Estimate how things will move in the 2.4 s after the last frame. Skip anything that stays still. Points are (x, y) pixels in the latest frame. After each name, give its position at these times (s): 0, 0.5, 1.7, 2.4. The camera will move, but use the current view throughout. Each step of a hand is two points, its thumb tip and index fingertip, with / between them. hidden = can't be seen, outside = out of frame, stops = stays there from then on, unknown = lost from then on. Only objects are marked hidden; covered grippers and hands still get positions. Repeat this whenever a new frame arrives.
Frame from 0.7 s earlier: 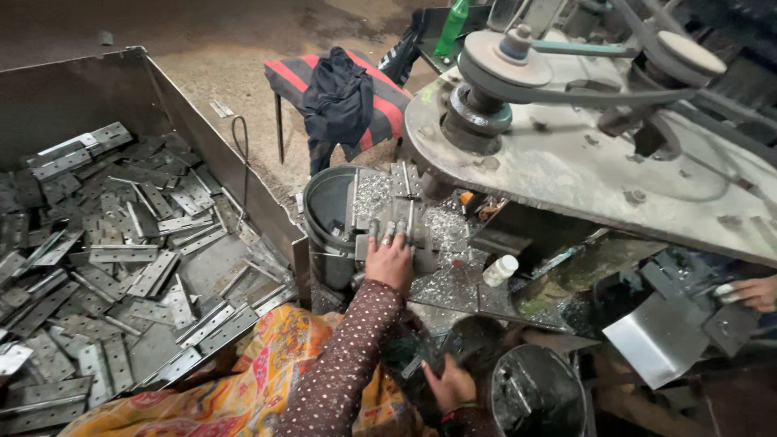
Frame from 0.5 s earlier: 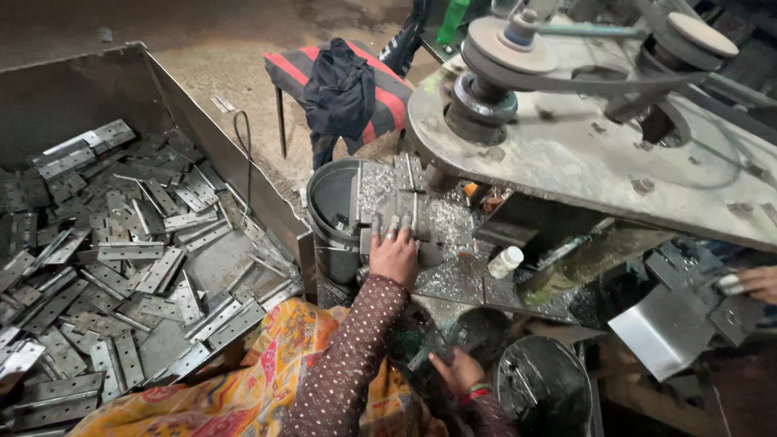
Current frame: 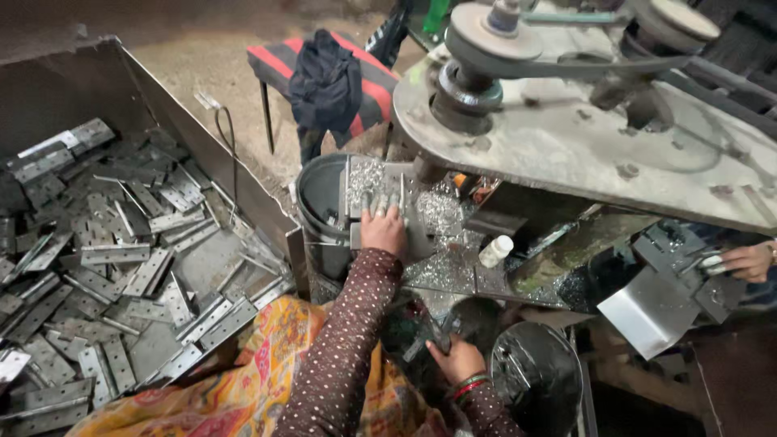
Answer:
left hand: (399, 223)/(398, 219) (401, 230)/(399, 221) (398, 220)/(397, 220) (413, 277)/(413, 253)

